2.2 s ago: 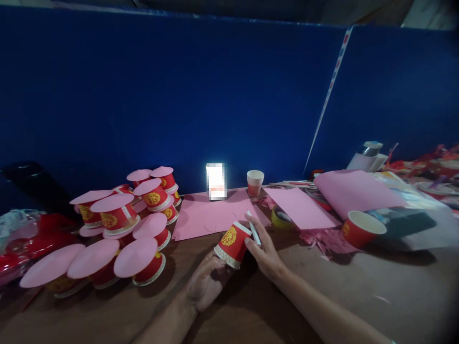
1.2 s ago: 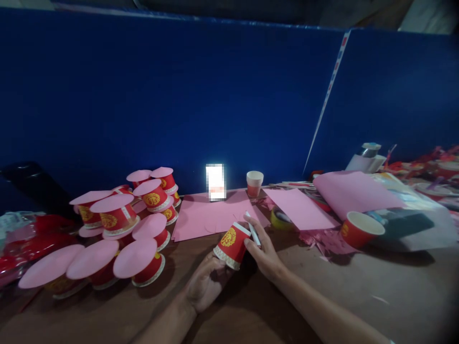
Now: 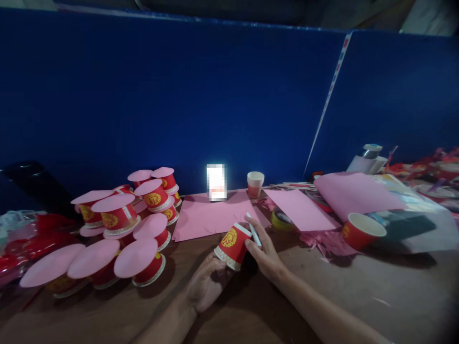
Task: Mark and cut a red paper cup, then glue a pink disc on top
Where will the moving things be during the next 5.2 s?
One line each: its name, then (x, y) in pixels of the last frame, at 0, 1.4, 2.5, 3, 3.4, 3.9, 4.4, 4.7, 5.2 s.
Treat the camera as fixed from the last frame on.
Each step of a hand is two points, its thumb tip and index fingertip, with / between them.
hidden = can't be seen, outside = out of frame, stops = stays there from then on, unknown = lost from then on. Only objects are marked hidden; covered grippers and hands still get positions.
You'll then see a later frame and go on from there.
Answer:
red paper cup with gold emblem: (233, 247) (233, 246) (233, 247) (233, 246) (233, 246) (232, 246) (224, 237) (222, 237) (219, 235)
white marker pen: (254, 234) (254, 234) (254, 234) (254, 234) (254, 234) (255, 234) (261, 232) (258, 232) (248, 257)
left hand: (228, 263)/(233, 236) (227, 264)/(232, 235) (227, 264)/(233, 235) (227, 264)/(232, 234) (227, 262)/(233, 235) (226, 261)/(233, 238) (216, 244)/(219, 240) (210, 238)/(217, 234) (208, 235)/(218, 232)
right hand: (246, 238)/(246, 218) (246, 239)/(246, 218) (246, 238)/(246, 219) (246, 238)/(246, 219) (246, 239)/(246, 219) (246, 238)/(249, 216) (254, 229)/(252, 216) (254, 232)/(248, 222) (242, 257)/(237, 248)

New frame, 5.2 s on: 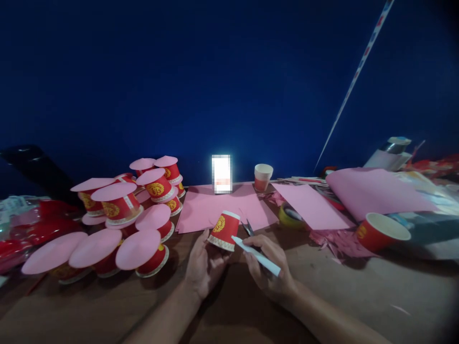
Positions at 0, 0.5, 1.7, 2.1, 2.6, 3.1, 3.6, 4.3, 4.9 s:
white marker pen: (257, 256) (258, 254) (257, 250) (256, 251) (257, 249) (261, 245) (265, 241) (270, 237) (260, 254)
left hand: (214, 229)/(224, 227) (213, 230)/(219, 227) (220, 238)/(230, 226) stops
right hand: (250, 255)/(244, 246) (251, 252)/(247, 247) (248, 249)/(243, 243) (247, 249)/(242, 244) (248, 247)/(242, 243) (253, 244)/(247, 239) (256, 240)/(251, 234) (260, 236)/(255, 232) (250, 251)/(246, 245)

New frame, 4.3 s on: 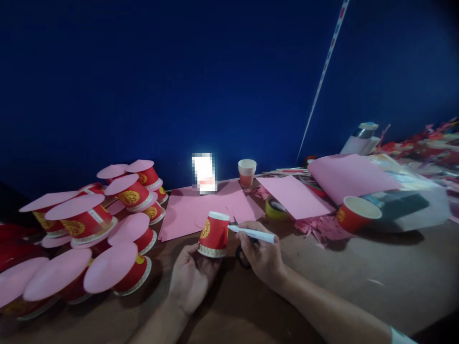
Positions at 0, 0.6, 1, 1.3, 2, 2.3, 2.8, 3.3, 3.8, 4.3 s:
white marker pen: (252, 234) (243, 253) (245, 244) (246, 242) (248, 236) (249, 235) (248, 235) (248, 235) (248, 235) (251, 232)
left hand: (202, 244)/(206, 237) (203, 240)/(209, 231) (206, 242)/(215, 229) (206, 243)/(214, 230) (206, 244)/(211, 237) stops
right hand: (243, 234)/(238, 230) (233, 252)/(228, 246) (235, 244)/(232, 238) (237, 240)/(232, 234) (240, 235)/(234, 228) (241, 235)/(235, 228) (241, 234)/(235, 228) (240, 234)/(235, 228) (241, 234)/(235, 229) (242, 231)/(237, 226)

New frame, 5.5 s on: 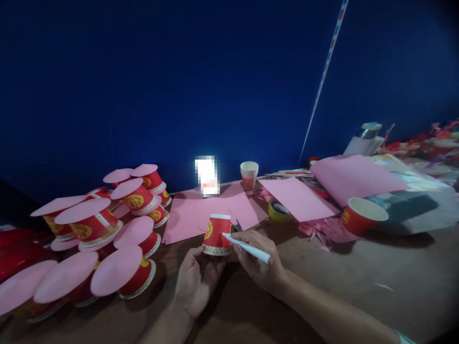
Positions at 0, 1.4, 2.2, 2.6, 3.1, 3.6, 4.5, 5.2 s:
white marker pen: (247, 247) (252, 242) (252, 242) (253, 241) (252, 243) (256, 242) (246, 235) (246, 233)
left hand: (209, 247)/(215, 235) (205, 248)/(209, 240) (207, 248)/(211, 240) (205, 249)/(209, 243) (205, 248)/(209, 241) (204, 247)/(207, 243) (213, 246)/(217, 235) (210, 248)/(216, 233)
right hand: (238, 246)/(231, 240) (242, 240)/(237, 236) (243, 241)/(237, 236) (244, 239)/(238, 234) (243, 241)/(237, 237) (246, 240)/(241, 236) (234, 249)/(236, 220) (236, 247)/(238, 218)

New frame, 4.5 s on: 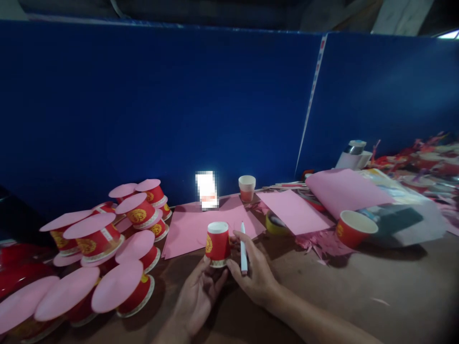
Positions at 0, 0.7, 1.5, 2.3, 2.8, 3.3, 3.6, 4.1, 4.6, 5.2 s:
white marker pen: (243, 248) (243, 247) (245, 245) (249, 249) (249, 256) (245, 251) stops
left hand: (212, 260)/(216, 249) (209, 262)/(215, 247) (210, 262)/(214, 245) (208, 261)/(211, 249) (206, 257)/(209, 250) (203, 258)/(206, 253) (206, 259)/(208, 255) (208, 259)/(210, 257) (211, 259)/(210, 241) (226, 271)/(212, 240)
right hand: (232, 263)/(234, 234) (234, 261)/(236, 232) (237, 258)/(236, 230) (244, 249)/(238, 232) (242, 252)/(240, 248) (238, 251)/(233, 235) (236, 252)/(230, 236) stops

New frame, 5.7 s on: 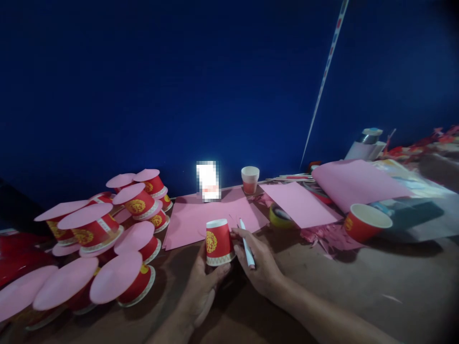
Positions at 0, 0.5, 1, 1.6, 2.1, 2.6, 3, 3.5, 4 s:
white marker pen: (247, 245) (246, 245) (245, 245) (246, 244) (246, 244) (246, 244) (246, 244) (246, 245) (257, 270)
right hand: (238, 247)/(231, 232) (238, 247)/(231, 233) (238, 247)/(231, 234) (237, 246)/(231, 234) (237, 246)/(231, 234) (237, 246)/(231, 234) (237, 246)/(231, 234) (237, 247)/(231, 232) (244, 269)/(234, 253)

